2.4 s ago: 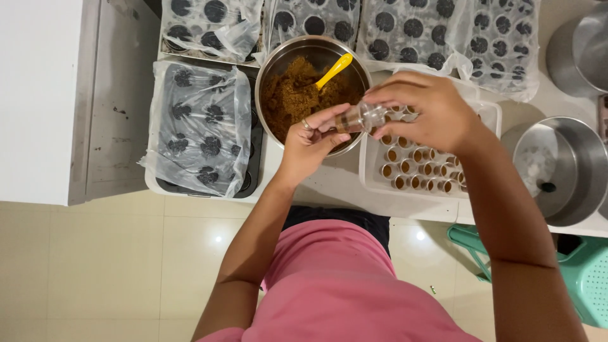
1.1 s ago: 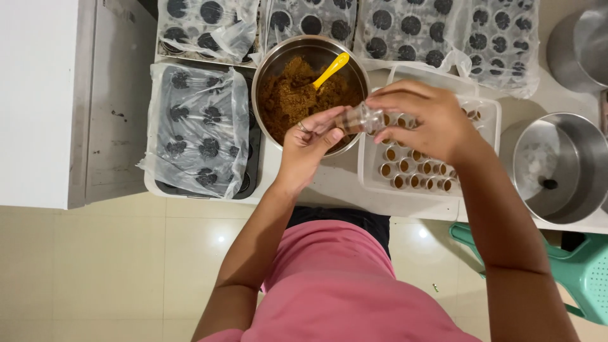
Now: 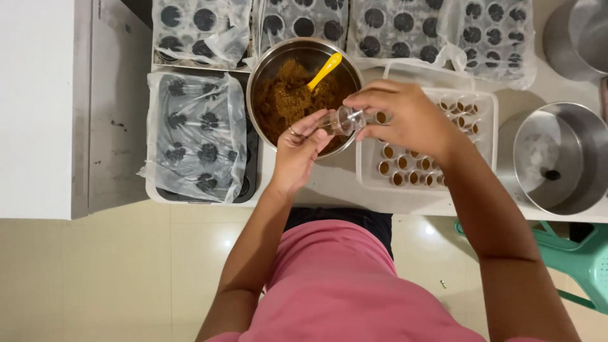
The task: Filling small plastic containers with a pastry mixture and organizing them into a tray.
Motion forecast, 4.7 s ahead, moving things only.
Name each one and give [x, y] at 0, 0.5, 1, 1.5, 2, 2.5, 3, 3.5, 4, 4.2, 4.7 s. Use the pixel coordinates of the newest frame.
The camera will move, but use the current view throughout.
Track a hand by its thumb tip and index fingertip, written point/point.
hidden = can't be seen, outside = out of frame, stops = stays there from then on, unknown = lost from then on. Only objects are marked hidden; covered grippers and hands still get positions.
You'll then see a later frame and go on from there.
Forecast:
small clear plastic cup: [332, 123] [341, 125] [343, 130] [345, 133] [342, 133] [327, 139] [338, 133] [341, 138] [342, 143] [346, 147] [353, 137]
small clear plastic cup: [350, 119] [358, 121] [359, 122] [360, 122] [355, 127] [351, 124] [357, 133] [353, 139] [356, 147] [358, 152] [361, 164]
left hand: [323, 130]/[326, 112] [326, 125]/[341, 119] [326, 122]/[349, 127] [330, 127]/[347, 122] [339, 144]/[340, 120] [351, 148]/[343, 106] [347, 150]/[337, 110] [349, 139]/[354, 89] [344, 167]/[358, 122] [346, 167]/[368, 138] [349, 149]/[363, 132]
right hand: [355, 143]/[344, 108] [366, 134]/[347, 107] [368, 135]/[349, 106] [372, 129]/[344, 108] [363, 142]/[344, 112] [359, 138]/[355, 103] [347, 149]/[362, 101] [331, 151]/[354, 102] [337, 159]/[360, 110] [338, 164]/[357, 116] [359, 171]/[368, 149]

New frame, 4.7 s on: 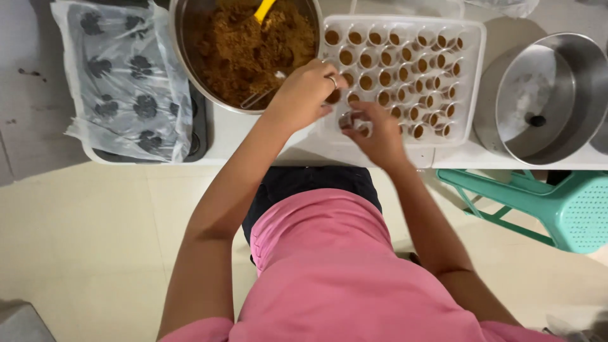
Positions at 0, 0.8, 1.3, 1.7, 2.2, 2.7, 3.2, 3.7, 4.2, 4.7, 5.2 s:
small clear plastic cup: [350, 122] [332, 126] [328, 123] [324, 117] [317, 108] [317, 108] hidden hidden hidden hidden hidden
left hand: [329, 110]/[342, 87] [325, 99]/[342, 87] [305, 125]/[313, 102] [259, 112]/[257, 95] [207, 102]/[194, 61] [315, 124]/[318, 92] [454, 199]/[481, 193] [593, 181]/outside [572, 193]/[573, 210] outside [588, 169]/[585, 158]
right hand: [343, 133]/[350, 106] [326, 138]/[329, 115] [332, 139]/[323, 114] [330, 120]/[328, 92] [210, 114]/[200, 83] [293, 113]/[255, 104] [477, 243]/[496, 227] [534, 221]/[560, 207] [559, 230]/[571, 218] outside outside

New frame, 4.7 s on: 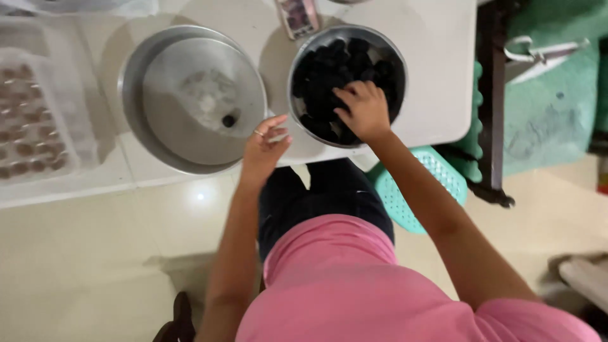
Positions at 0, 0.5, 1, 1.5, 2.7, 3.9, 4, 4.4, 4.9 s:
small piece of black dough: hidden [345, 86] [314, 121] hidden hidden hidden hidden hidden hidden
left hand: [291, 144]/[286, 123] [262, 141]/[258, 128] [289, 107]/[311, 100] [326, 100]/[321, 116] [248, 149]/[218, 98] [262, 168]/[232, 110] [245, 149]/[209, 94] [242, 156]/[194, 114] [240, 171]/[203, 128]
right hand: [339, 108]/[338, 92] [342, 99]/[340, 88] [323, 120]/[325, 109] [325, 81]/[290, 93] [221, 107]/[186, 103] [206, 108]/[178, 155] [233, 90]/[176, 118] [183, 124]/[173, 133] [242, 126]/[217, 124]

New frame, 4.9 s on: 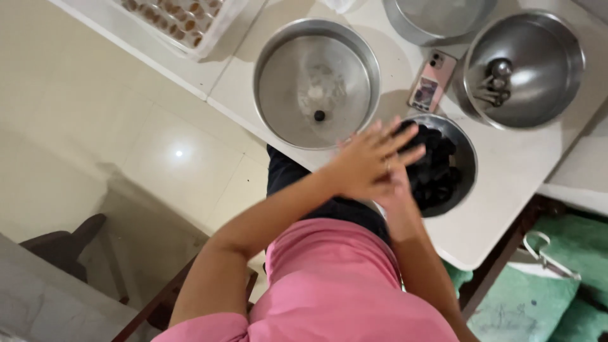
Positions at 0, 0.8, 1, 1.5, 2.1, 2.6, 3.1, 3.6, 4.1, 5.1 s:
shallow plastic tray of filled cups: [173, 19] [173, 19] [173, 19] outside [178, 53] [165, 99] [105, 129] [23, 159] [44, 127] outside
left hand: [402, 188]/[423, 145] [85, 54]/[83, 40] outside outside [39, 28]/[52, 30] [54, 140]/[60, 140] outside/[10, 194] outside outside outside
right hand: [396, 152]/[369, 129] [311, 123]/[321, 109] [241, 45]/[260, 42] [256, 28]/[264, 33] [250, 94]/[261, 92] [243, 101]/[247, 96] [179, 102]/[182, 97] [94, 126]/[101, 123] [113, 129]/[125, 126] outside

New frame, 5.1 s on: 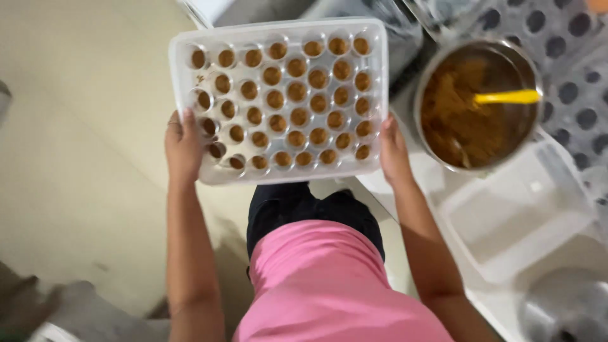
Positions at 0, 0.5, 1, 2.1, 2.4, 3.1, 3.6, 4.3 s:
shallow plastic tray of filled cups: [282, 102] [266, 76] [293, 125] [265, 182] [272, 185] [346, 214] [399, 233] [429, 196]
deep translucent plastic cover: [518, 209] [518, 209] [518, 209] [518, 209] [461, 249] outside outside [490, 232]
left hand: [187, 111]/[197, 106] [166, 67]/[171, 68] [215, 84]/[221, 79] [188, 185]/[192, 178] [197, 192]/[201, 183] [287, 179]/[290, 175] [358, 193]/[359, 188] [386, 199]/[381, 192]
right hand: [390, 120]/[382, 106] [352, 105]/[351, 93] [349, 176]/[350, 167] [413, 254]/[402, 241] [429, 247]/[422, 243] outside outside [431, 268]/[439, 264]

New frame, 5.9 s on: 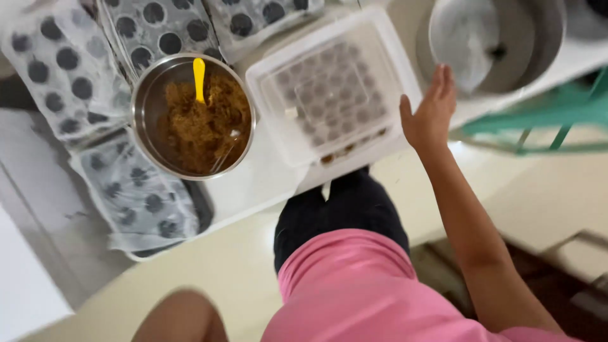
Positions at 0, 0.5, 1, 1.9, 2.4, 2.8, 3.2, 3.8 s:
sleeve of stacked clear plastic cups: hidden hidden outside outside [528, 303] [437, 200] [383, 119] [384, 82]
right hand: [407, 104]/[444, 72] outside outside outside unknown

